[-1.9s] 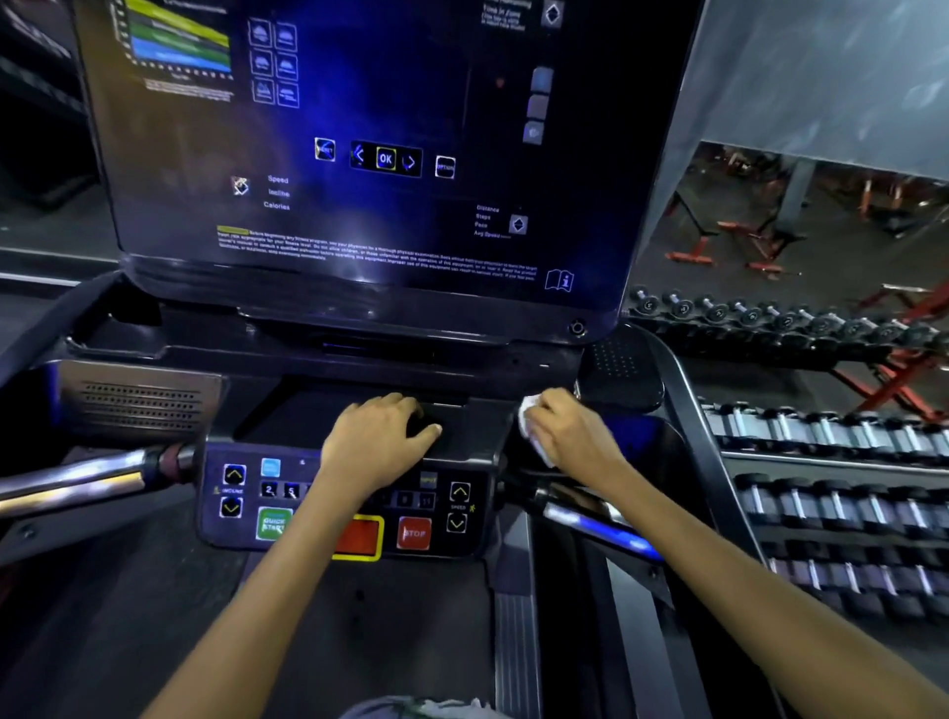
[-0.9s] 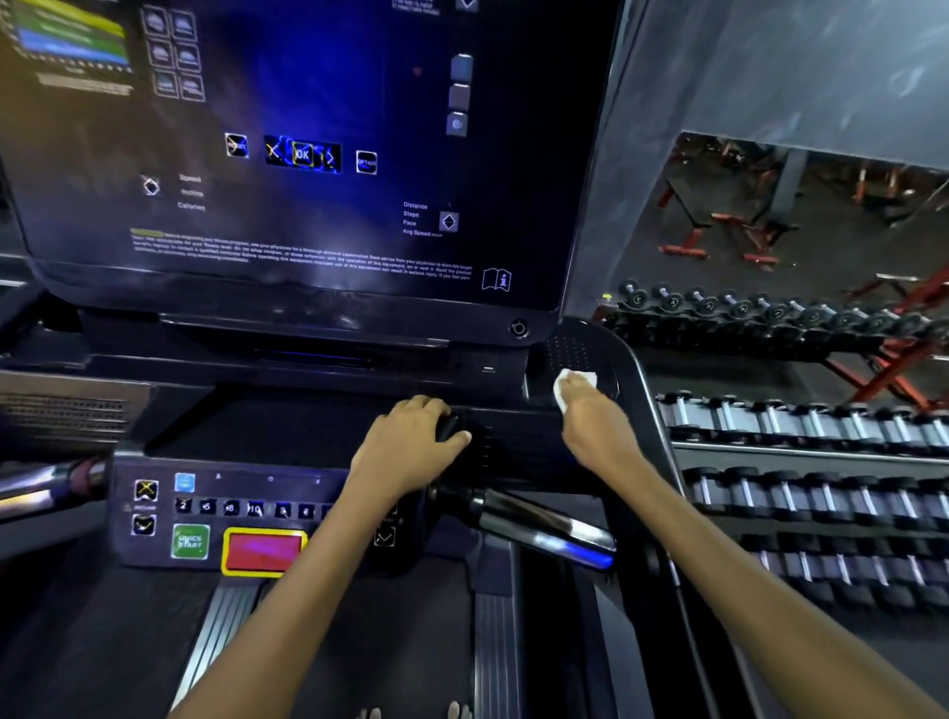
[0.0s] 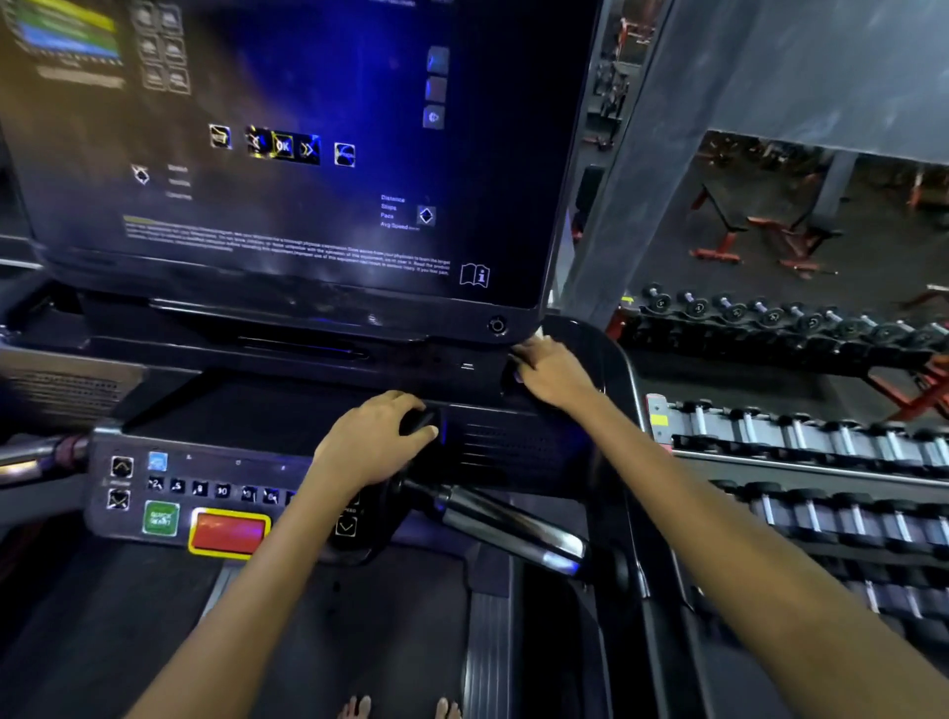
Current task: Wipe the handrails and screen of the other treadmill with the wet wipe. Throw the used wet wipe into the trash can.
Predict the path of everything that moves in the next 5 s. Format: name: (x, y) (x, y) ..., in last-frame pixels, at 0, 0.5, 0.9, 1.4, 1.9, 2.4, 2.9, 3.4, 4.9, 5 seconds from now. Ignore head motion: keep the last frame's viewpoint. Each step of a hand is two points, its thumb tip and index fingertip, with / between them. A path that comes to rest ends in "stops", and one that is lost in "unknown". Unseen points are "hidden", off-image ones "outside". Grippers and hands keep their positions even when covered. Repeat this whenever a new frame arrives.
white wet wipe: (532, 342) (612, 394) (557, 434) (462, 452) (538, 441) (379, 402) (96, 447) outside hidden hidden
left hand: (436, 424)/(424, 401) (435, 422)/(425, 398) (432, 422)/(421, 401) (423, 414)/(414, 401) (424, 426)/(413, 408) (319, 437)/(306, 407) (20, 500)/(6, 479) outside unknown
right hand: (518, 363)/(510, 353) (612, 417)/(599, 396) (595, 494)/(555, 458) (494, 478)/(483, 479) (564, 445)/(539, 455) (385, 395)/(371, 391) (93, 445)/(75, 446) outside unknown

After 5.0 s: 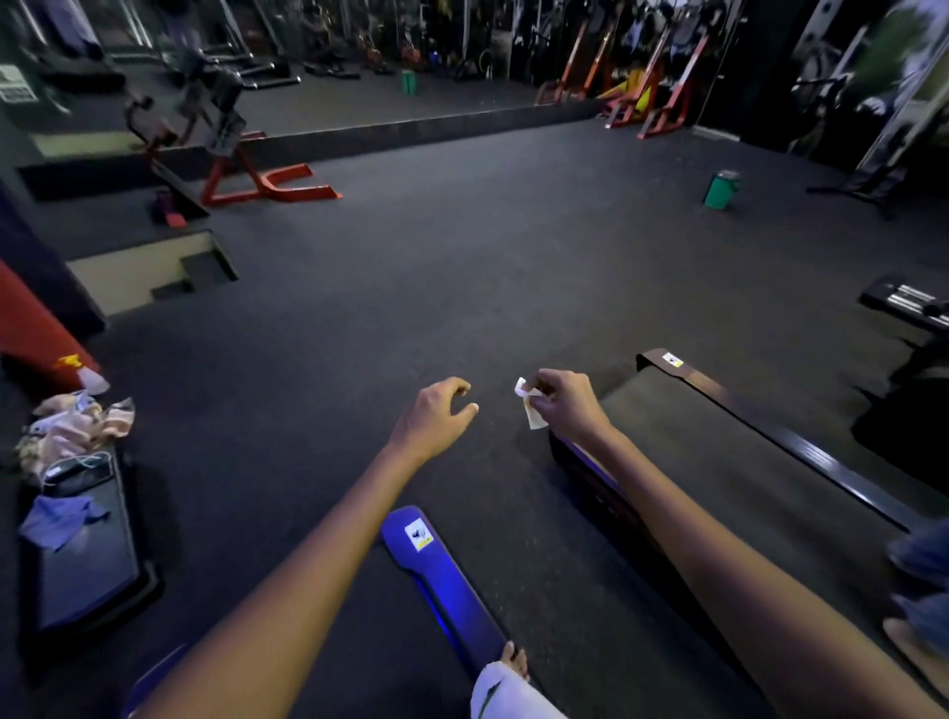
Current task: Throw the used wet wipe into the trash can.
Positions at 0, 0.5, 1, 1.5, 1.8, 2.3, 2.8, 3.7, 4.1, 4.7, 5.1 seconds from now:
white wet wipe: (531, 403) (530, 271) (528, 230) (544, 253) (550, 227) (583, 199) (636, 180) (730, 154) (756, 145) (784, 135) (803, 129)
left hand: (473, 407)/(466, 390) (486, 268)/(480, 262) (492, 229)/(488, 225) (514, 254)/(510, 248) (522, 226)/(519, 222) (562, 193)/(560, 189) (615, 176)/(614, 174) (712, 147)/(711, 146) (739, 140)/(737, 139) (771, 131)/(769, 130) (788, 125)/(786, 125)
right hand: (535, 404)/(526, 407) (535, 264)/(527, 264) (528, 225)/(526, 227) (543, 245)/(544, 248) (549, 221)/(550, 225) (584, 195)/(583, 197) (636, 178)/(635, 180) (732, 151)/(730, 151) (757, 142)/(756, 143) (786, 131)/(785, 133) (804, 126)/(803, 127)

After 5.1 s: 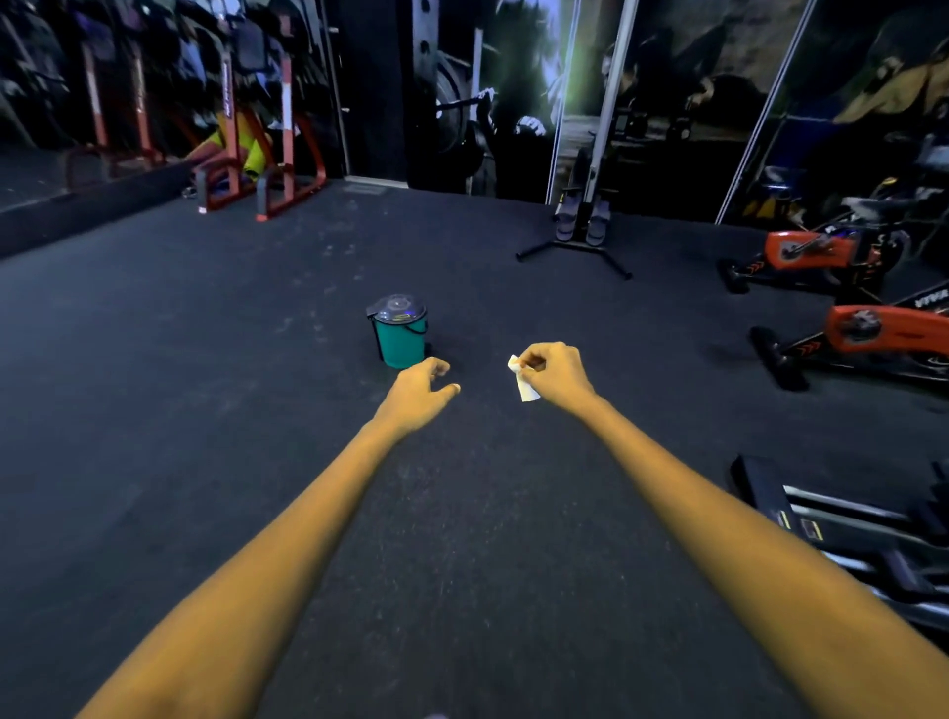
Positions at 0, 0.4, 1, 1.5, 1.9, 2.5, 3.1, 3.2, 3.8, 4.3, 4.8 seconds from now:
white wet wipe: (523, 381) (515, 279) (503, 207) (464, 176) (434, 165) (410, 165) (402, 185) (397, 188) (397, 211) (402, 230) hidden
left hand: (457, 382)/(447, 366) (474, 282)/(466, 275) (480, 209)/(472, 207) (450, 183)/(441, 182) (421, 170)/(413, 170) (410, 171)/(401, 173) (403, 185)/(395, 188) (400, 189)/(391, 192) (396, 212)/(388, 217) (399, 232)/(392, 238) (395, 237)/(388, 243)
right hand: (522, 367)/(519, 371) (513, 269)/(511, 272) (503, 201)/(501, 203) (462, 173)/(462, 175) (431, 162)/(431, 164) (408, 162)/(408, 164) (400, 181)/(398, 183) (395, 185)/(393, 187) (394, 209)/(393, 211) (401, 230)/(396, 228) (394, 239)/(391, 242)

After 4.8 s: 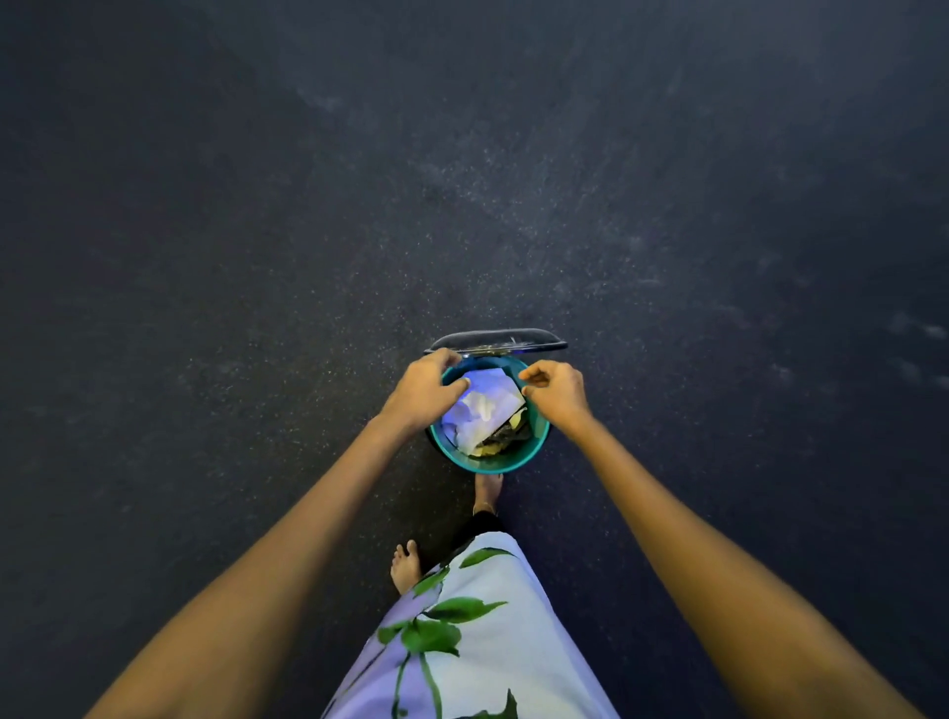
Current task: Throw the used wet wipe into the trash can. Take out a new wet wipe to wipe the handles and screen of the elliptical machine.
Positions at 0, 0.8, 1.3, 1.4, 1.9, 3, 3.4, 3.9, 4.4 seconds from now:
left hand: (463, 378)/(457, 357) (296, 350)/(278, 321) outside outside outside outside unknown
right hand: (531, 393)/(523, 382) (365, 353)/(362, 316) outside outside outside outside unknown

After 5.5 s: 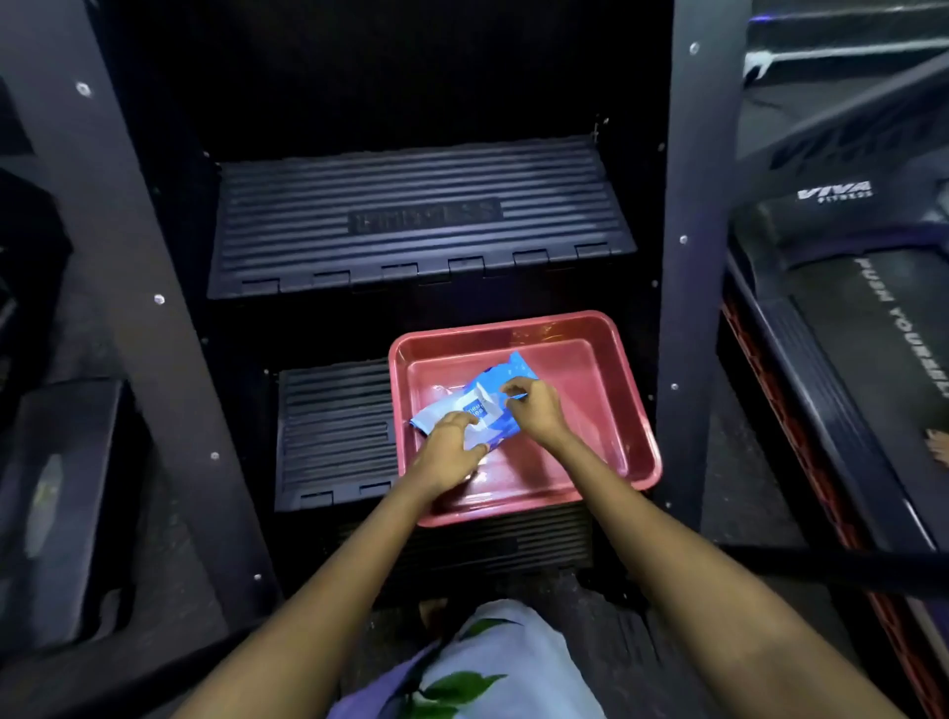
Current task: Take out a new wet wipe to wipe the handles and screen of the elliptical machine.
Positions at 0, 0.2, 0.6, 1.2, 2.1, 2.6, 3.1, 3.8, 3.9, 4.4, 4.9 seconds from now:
white wet wipe: (488, 397) (487, 401) (504, 391) (465, 458) outside outside outside outside outside outside outside
left hand: (481, 448)/(472, 421) (486, 433)/(476, 400) (495, 437)/(482, 402) (450, 485)/(438, 438) outside outside outside outside outside unknown
right hand: (517, 406)/(507, 396) (505, 405)/(499, 406) (536, 382)/(526, 384) (487, 461)/(485, 438) outside outside outside outside outside unknown

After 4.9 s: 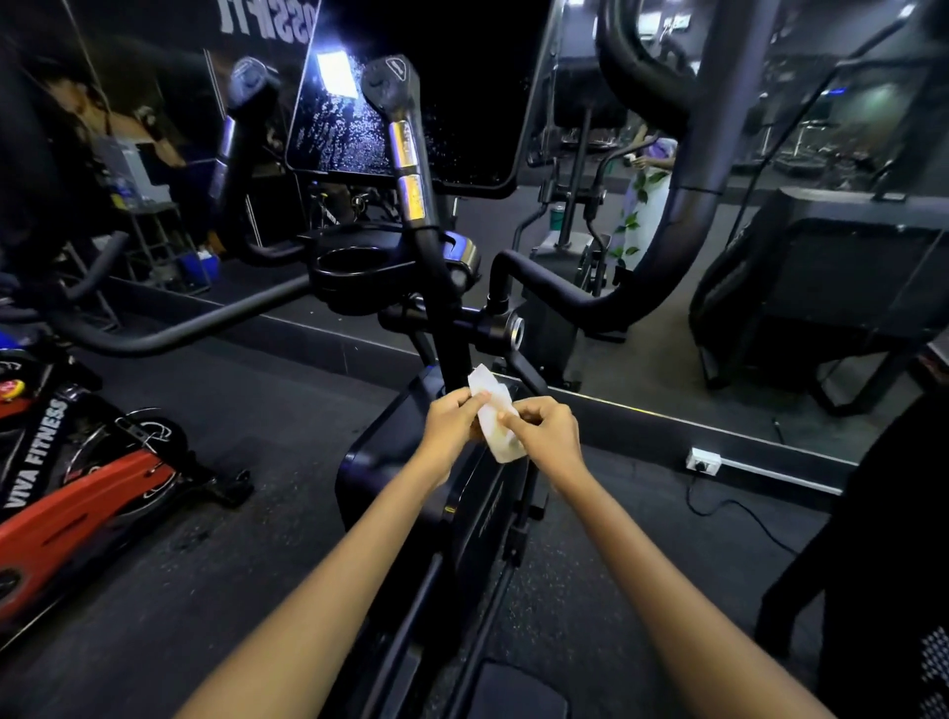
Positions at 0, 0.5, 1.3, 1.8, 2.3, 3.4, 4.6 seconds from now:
white wet wipe: (495, 415) (540, 407) (821, 102) (739, 42) outside outside outside
left hand: (487, 397)/(495, 405) (517, 395)/(525, 402) (610, 161)/(614, 168) (636, 3)/outside outside outside outside
right hand: (502, 414)/(503, 422) (531, 396)/(533, 390) (819, 86)/(814, 69) (740, 58)/(735, 44) outside outside outside

